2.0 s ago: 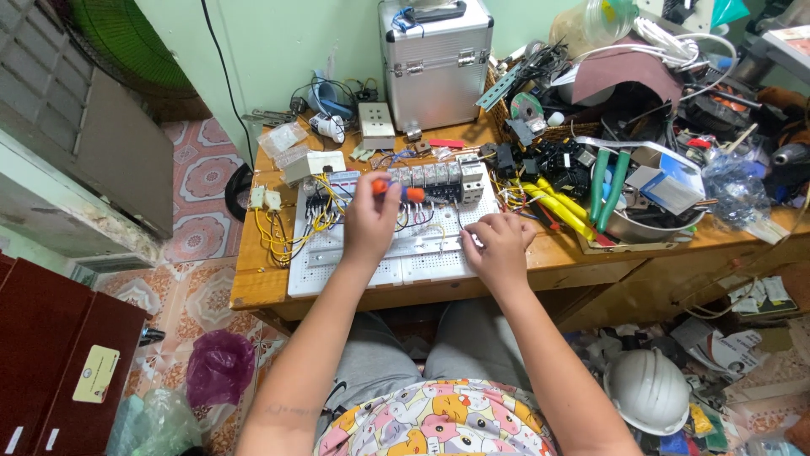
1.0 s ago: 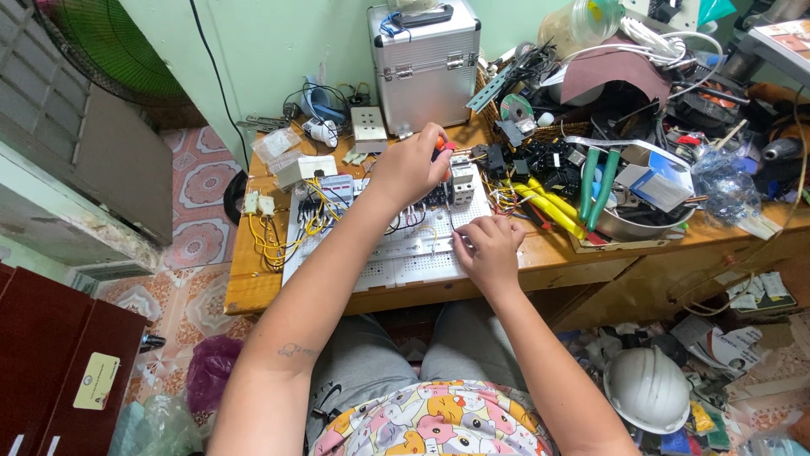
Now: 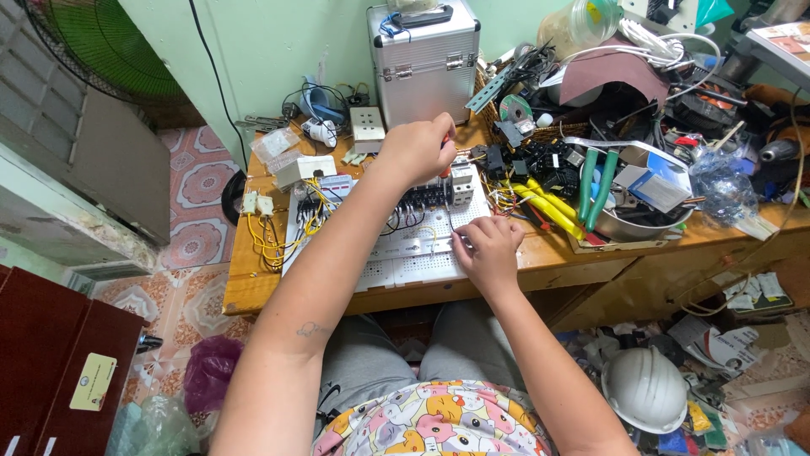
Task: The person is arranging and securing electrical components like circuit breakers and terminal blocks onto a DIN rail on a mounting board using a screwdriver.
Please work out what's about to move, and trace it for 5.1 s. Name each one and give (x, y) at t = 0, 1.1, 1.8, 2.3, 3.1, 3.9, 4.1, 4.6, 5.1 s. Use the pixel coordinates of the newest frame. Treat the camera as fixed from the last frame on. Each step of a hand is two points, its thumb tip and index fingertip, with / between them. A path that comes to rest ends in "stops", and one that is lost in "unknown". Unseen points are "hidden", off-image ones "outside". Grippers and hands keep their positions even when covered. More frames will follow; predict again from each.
left hand: (453, 144)/(446, 140) (478, 149)/(479, 139) (460, 141)/(455, 133) (461, 142)/(454, 134) (473, 148)/(459, 141) (454, 142)/(445, 136) (465, 145)/(446, 138) (478, 146)/(463, 139) (476, 140)/(458, 141)

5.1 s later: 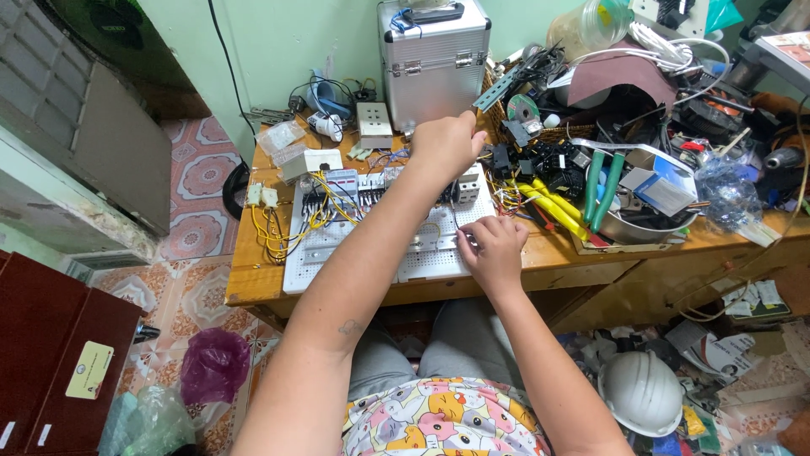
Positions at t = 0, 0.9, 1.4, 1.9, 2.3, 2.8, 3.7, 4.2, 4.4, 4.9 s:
orange and blue screwdriver: hidden (465, 139) (450, 148) (347, 253) (289, 288) (284, 295) (334, 251) stops
short black wire: (456, 219) (455, 219) (456, 219) (456, 222) (430, 234) (427, 230) (458, 203) (503, 183) (513, 197) hidden
left hand: (484, 137)/(465, 138) (472, 140)/(465, 129) (467, 125)/(441, 132) (294, 246)/(311, 243) (232, 289)/(259, 280) (229, 295)/(257, 287) (296, 252)/(307, 246) stops
right hand: (460, 233)/(461, 231) (460, 232)/(462, 232) (461, 233)/(463, 231) (463, 238)/(463, 237) (435, 248)/(436, 244) (428, 247)/(432, 237) (470, 205)/(464, 204) (517, 181)/(512, 180) (523, 197)/(522, 195) (498, 213)/(498, 204)

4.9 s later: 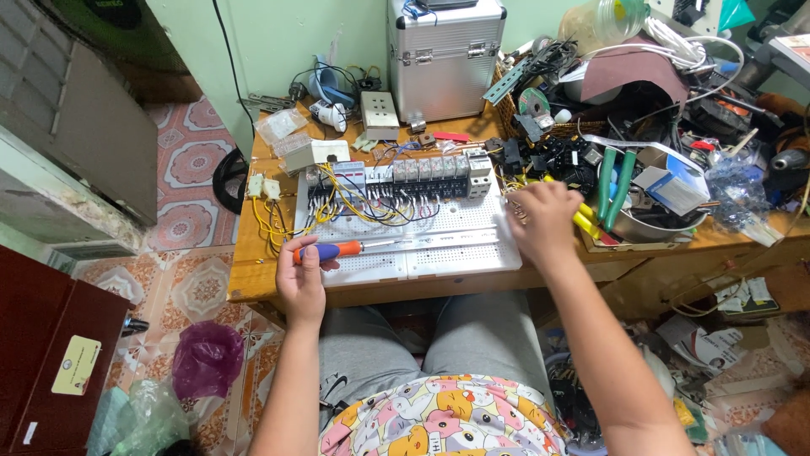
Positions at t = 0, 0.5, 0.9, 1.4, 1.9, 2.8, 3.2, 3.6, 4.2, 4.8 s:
orange and blue screwdriver: (347, 250) (349, 247) (353, 254) (354, 214) (412, 174) (422, 172) (423, 171) (422, 171) (426, 173) (432, 168)
left hand: (310, 249)/(315, 240) (310, 241)/(319, 235) (316, 243)/(325, 239) (314, 204)/(318, 198) (404, 160)/(396, 143) (423, 155)/(427, 133) (426, 157)/(430, 137) (423, 153)/(431, 132) (424, 155)/(436, 137) (439, 150)/(446, 135)
right hand: (507, 209)/(507, 200) (450, 252)/(458, 227) (443, 274)/(459, 232) (437, 230)/(438, 212) (441, 225)/(435, 219) (431, 231)/(433, 221) (427, 228)/(433, 224) (437, 224)/(442, 217) (436, 216)/(442, 220) (436, 215)/(442, 220)

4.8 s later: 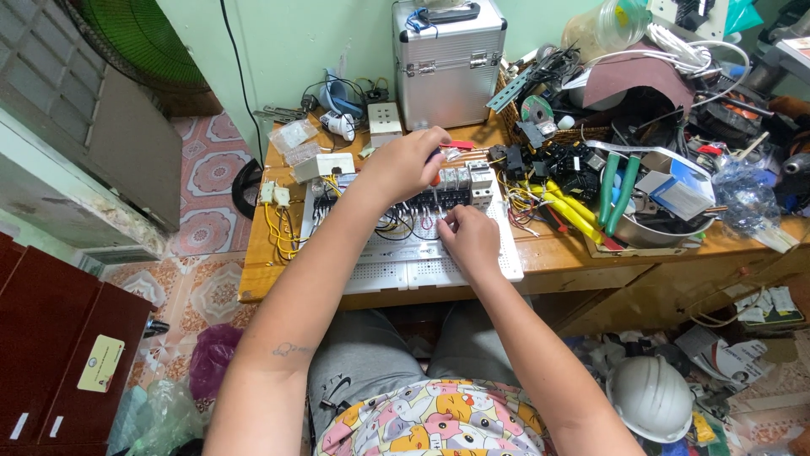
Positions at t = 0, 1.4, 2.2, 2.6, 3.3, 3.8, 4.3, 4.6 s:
orange and blue screwdriver: (434, 175) (440, 161) (441, 173) (437, 173) (443, 195) (442, 198) hidden hidden
left hand: (441, 157)/(448, 142) (450, 144)/(435, 149) (453, 153)/(442, 154) (447, 153)/(437, 152) (470, 161)/(466, 153) (465, 161)/(459, 157) (452, 162)/(442, 154) (455, 162)/(446, 159)

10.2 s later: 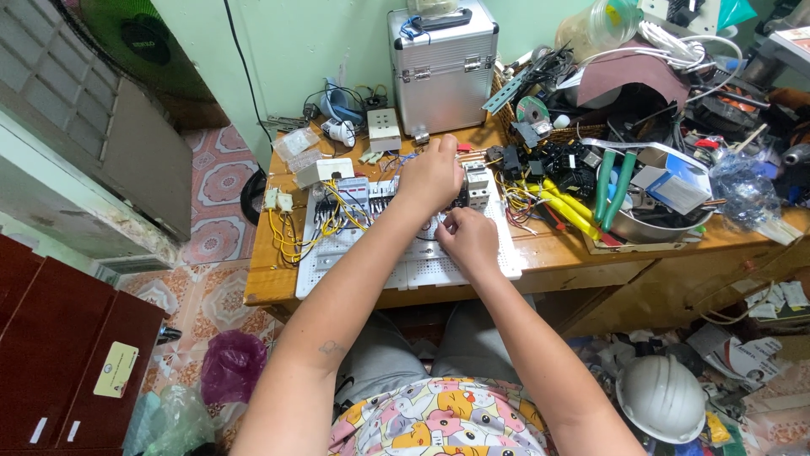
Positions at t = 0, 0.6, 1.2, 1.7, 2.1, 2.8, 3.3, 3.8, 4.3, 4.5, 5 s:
orange and blue screwdriver: hidden hidden (442, 174) (429, 179) (429, 172) (411, 179) (420, 176) (427, 169) (443, 165) hidden hidden
left hand: (455, 164)/(452, 149) (456, 169)/(454, 153) (449, 170)/(444, 153) (437, 180)/(439, 140) (439, 165)/(426, 139) (416, 167)/(411, 148) (432, 175)/(440, 158) (437, 173)/(426, 164) (442, 169)/(439, 166) (445, 165)/(442, 165) (436, 162)/(423, 165)
right hand: (441, 225)/(446, 230) (442, 225)/(445, 230) (443, 227)/(446, 231) (432, 234)/(439, 235) (427, 233)/(435, 227) (425, 233)/(426, 230) stops

